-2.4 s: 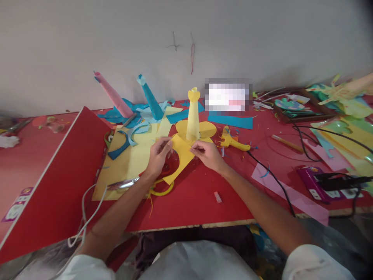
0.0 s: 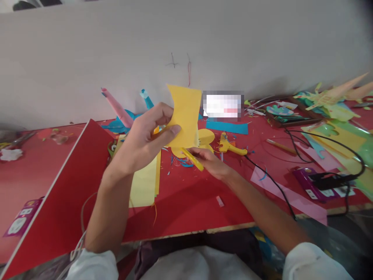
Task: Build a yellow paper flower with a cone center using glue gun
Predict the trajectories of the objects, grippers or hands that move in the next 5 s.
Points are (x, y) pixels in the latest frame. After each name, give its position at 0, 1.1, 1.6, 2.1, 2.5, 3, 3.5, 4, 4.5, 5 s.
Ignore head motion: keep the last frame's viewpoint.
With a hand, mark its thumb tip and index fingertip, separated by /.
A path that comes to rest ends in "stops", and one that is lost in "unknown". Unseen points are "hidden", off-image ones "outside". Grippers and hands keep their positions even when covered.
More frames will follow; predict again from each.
yellow paper piece: (185, 115) (205, 129) (183, 104) (166, 97) (168, 99) (177, 104) (181, 107) (182, 108) (180, 108) (185, 109)
scissors with yellow and red handles: (188, 154) (230, 133) (210, 147) (197, 157) (196, 158) (196, 157) stops
left hand: (181, 129)/(172, 131) (195, 137)/(196, 136) (182, 115)/(176, 119) (168, 109)/(164, 110) (171, 111)/(166, 112) (178, 113)/(174, 117) (181, 116)/(179, 118) (179, 118)/(179, 121) (181, 117)/(180, 120) (183, 119)/(180, 122)
right hand: (188, 158)/(182, 154) (202, 147)/(211, 144) (201, 157)/(201, 160) (190, 161)/(190, 162) (186, 163)/(186, 161) (185, 162)/(190, 163) (186, 161)/(191, 163) stops

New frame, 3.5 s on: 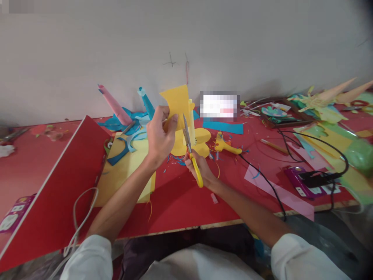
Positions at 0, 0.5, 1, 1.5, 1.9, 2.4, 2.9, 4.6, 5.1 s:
yellow paper piece: (177, 106) (178, 107) (176, 106) (181, 108) (181, 108) (177, 107) (175, 108) (188, 118) (181, 122)
scissors with yellow and red handles: (191, 154) (193, 152) (192, 153) (192, 153) (193, 152) (193, 150) (193, 152) (198, 147) (194, 148)
left hand: (177, 114)/(175, 116) (175, 116)/(174, 119) (177, 115)/(175, 118) (179, 117)/(176, 120) (178, 117)/(175, 121) (178, 116)/(175, 120) (176, 113)/(171, 124) (191, 121)/(182, 129) (180, 116)/(173, 127)
right hand: (182, 159)/(187, 161) (184, 156)/(189, 159) (183, 157)/(187, 160) (182, 157)/(188, 160) (183, 157)/(189, 160) (184, 155)/(191, 161) (183, 158)/(191, 163) (191, 151)/(193, 160) (185, 154)/(191, 161)

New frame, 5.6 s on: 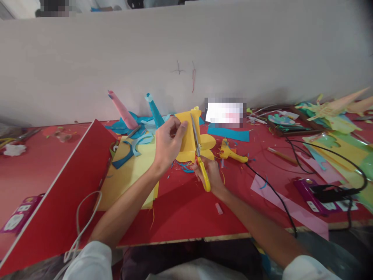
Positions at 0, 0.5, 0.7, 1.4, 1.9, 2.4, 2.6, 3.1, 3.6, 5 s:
yellow paper piece: (186, 131) (188, 134) (191, 136) (202, 144) (210, 145) (183, 113) (175, 107) (174, 108) (176, 95) (199, 131)
scissors with yellow and red handles: (199, 156) (201, 156) (202, 156) (220, 148) (227, 146) (202, 157) (197, 159) (197, 162) (195, 159) (229, 146)
left hand: (189, 121)/(178, 135) (191, 125)/(180, 138) (195, 128)/(183, 140) (203, 139)/(196, 149) (204, 148)/(201, 154) (181, 120)/(176, 129) (175, 115)/(171, 126) (173, 114)/(169, 125) (175, 103)/(171, 114) (194, 138)/(189, 143)

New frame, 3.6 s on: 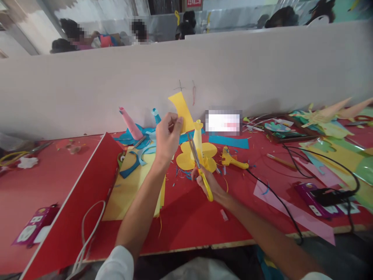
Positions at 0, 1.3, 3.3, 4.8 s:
yellow paper piece: (182, 112) (202, 141) (190, 130) (191, 130)
scissors with yellow and red handles: (199, 167) (231, 154) (203, 171) (203, 170)
left hand: (182, 118)/(178, 128) (199, 147)/(194, 152) (188, 139)/(186, 146) (190, 139)/(185, 149)
right hand: (194, 175)/(194, 177) (213, 163)/(212, 162) (197, 177)/(198, 177) (195, 176)/(204, 181)

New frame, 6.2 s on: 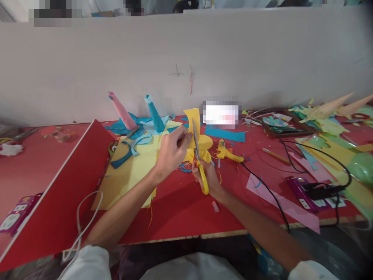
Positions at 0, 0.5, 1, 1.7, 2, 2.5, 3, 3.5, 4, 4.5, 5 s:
yellow paper piece: (192, 126) (190, 127) (182, 129) (183, 129) (182, 130) (185, 133) (186, 134) (189, 142) (166, 141) (148, 144) (150, 150)
scissors with yellow and red handles: (198, 160) (197, 160) (194, 162) (194, 161) (194, 162) (196, 162) (196, 161) (197, 160) (193, 173) (189, 184) (187, 182)
yellow paper flower with cone center: (198, 142) (198, 142) (198, 142) (198, 142) (198, 142) (198, 142) (198, 142) (198, 142) (198, 142) (198, 142) (192, 134)
left hand: (190, 135)/(184, 144) (186, 125)/(184, 134) (179, 121)/(177, 127) (181, 119)/(175, 128) (181, 122)/(176, 131) (185, 127)/(181, 134) (186, 128)/(182, 135) (191, 132)/(187, 139) (163, 146)/(164, 147) (178, 145)/(180, 137) (193, 141)/(191, 130)

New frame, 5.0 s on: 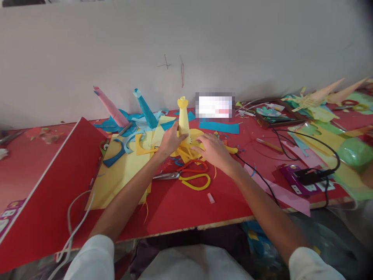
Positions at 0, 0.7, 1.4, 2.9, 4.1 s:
yellow paper flower with cone center: (184, 127) (172, 125) stops
yellow paper strip: hidden (192, 145) (206, 141) (190, 149) (195, 144)
left hand: (186, 135)/(184, 124) (174, 132)/(168, 119) (183, 150)/(186, 142) (192, 140)/(188, 139) (193, 145)/(187, 151)
right hand: (192, 148)/(194, 145) (194, 141)/(196, 145) (209, 131)/(209, 135) (198, 139)/(196, 141) (201, 136)/(202, 137)

